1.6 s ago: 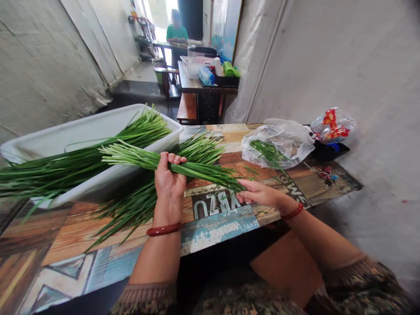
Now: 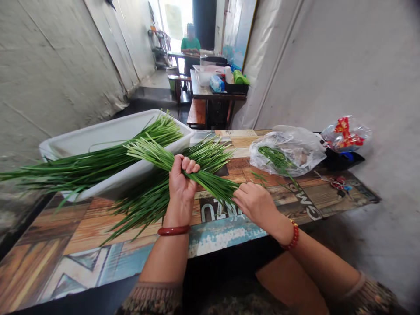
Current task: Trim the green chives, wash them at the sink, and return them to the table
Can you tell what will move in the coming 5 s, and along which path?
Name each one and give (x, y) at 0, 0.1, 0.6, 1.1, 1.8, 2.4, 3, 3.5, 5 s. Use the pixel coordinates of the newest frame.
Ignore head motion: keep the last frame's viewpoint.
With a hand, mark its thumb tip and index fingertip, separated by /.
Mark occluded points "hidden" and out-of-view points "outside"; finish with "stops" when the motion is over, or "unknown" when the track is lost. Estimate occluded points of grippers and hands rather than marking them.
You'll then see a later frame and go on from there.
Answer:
bunch of green chives: (186, 170) (186, 169) (189, 176) (187, 177) (187, 177) (202, 175) (186, 166) hidden (136, 151)
left hand: (179, 151)/(181, 161) (179, 151)/(181, 161) (169, 152)/(178, 161) (161, 152)/(178, 166) (161, 151)/(179, 163) (199, 157)/(198, 166) (192, 151)/(191, 155) unknown
right hand: (234, 197)/(238, 201) (234, 197)/(239, 202) (283, 158)/(276, 169) (255, 167)/(248, 169) (248, 185)/(243, 192) (229, 184)/(227, 164) (217, 199)/(215, 196) (230, 166)/(227, 168) (242, 156)/(238, 159)

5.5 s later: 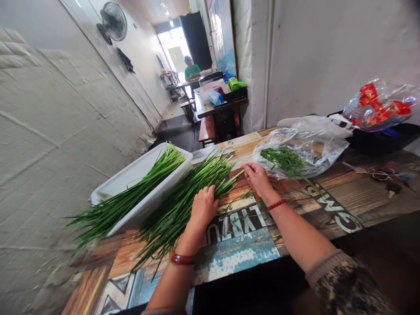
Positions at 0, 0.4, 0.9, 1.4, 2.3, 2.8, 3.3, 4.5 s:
bunch of green chives: (194, 207) (194, 206) (183, 195) (193, 206) (196, 213) (199, 217) (202, 211) (207, 197)
left hand: (215, 200)/(216, 191) (211, 200)/(213, 194) (198, 188)/(194, 183) (204, 209)/(207, 190) (208, 216)/(216, 192) (214, 218)/(218, 189) (218, 216)/(212, 188) (193, 212)/(195, 195)
right hand: (243, 165)/(241, 168) (240, 167)/(238, 170) (240, 167)/(238, 170) (244, 165)/(241, 167) (224, 197)/(222, 194) (226, 221)/(224, 199) (226, 218)/(222, 204) (239, 193)/(233, 189)

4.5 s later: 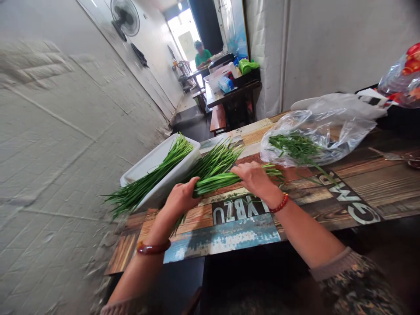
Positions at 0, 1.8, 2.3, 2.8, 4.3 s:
bunch of green chives: (211, 184) (229, 153) (225, 156) (224, 154) (208, 183)
left hand: (199, 197)/(201, 182) (249, 179)/(244, 169) (244, 180)/(240, 171) (242, 175)/(238, 169) (228, 180)/(230, 177)
right hand: (241, 180)/(235, 176) (228, 186)/(225, 176) unknown

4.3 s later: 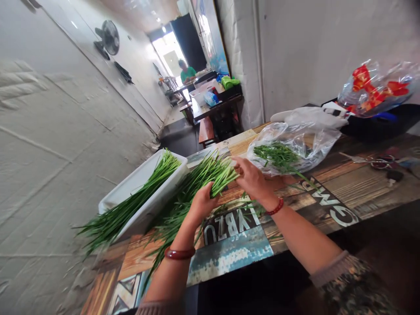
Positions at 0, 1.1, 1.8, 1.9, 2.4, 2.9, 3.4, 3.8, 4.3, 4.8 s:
bunch of green chives: (197, 201) (200, 207) (191, 212) (195, 212) (193, 210) (196, 207) (198, 212) (195, 211) (238, 136) (205, 169)
left hand: (218, 196)/(219, 192) (225, 206)/(224, 184) (216, 194)/(218, 187) (219, 195)/(220, 187) (212, 196)/(215, 187) (227, 203)/(222, 185) (217, 200)/(220, 199) (217, 198)/(220, 195) (180, 188)/(176, 181) (217, 203)/(219, 184)
right hand: (238, 173)/(231, 160) (244, 156)/(243, 160) (217, 185)/(217, 188) (217, 187)/(218, 188) (214, 195)/(212, 181) (216, 189)/(213, 192) (226, 176)/(224, 170) (236, 196)/(223, 189) (247, 163)/(251, 161) (208, 200)/(217, 201)

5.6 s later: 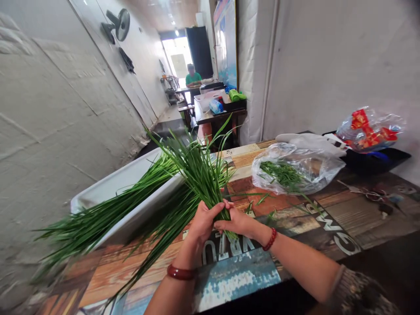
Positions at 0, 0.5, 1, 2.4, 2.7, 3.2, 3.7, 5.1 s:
bunch of green chives: (210, 187) (218, 200) (193, 223) (160, 247) (190, 258) (196, 227) (175, 246) (120, 201)
left hand: (227, 203)/(228, 197) (228, 223)/(218, 232) (178, 250)/(181, 245) (129, 268)/(138, 266) (171, 255)/(181, 251) (158, 257)/(152, 237) (181, 226)/(177, 215) (184, 191)/(187, 182)

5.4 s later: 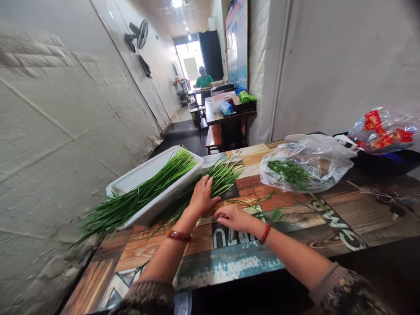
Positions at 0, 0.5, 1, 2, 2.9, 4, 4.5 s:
bunch of green chives: (205, 191) (206, 185) (204, 204) (202, 207) (184, 218) (206, 162) (200, 169)
left hand: (218, 198)/(212, 179) (221, 188)/(207, 175) (212, 208)/(214, 198) (216, 206)/(214, 189) (206, 215)/(213, 204) (207, 207)/(218, 210) (195, 204)/(213, 180)
right hand: (219, 220)/(215, 220) (250, 185)/(245, 184) (256, 180)/(251, 181) (257, 180)/(252, 180) (222, 209)/(218, 206) (213, 194)/(214, 192) (208, 201)/(209, 192)

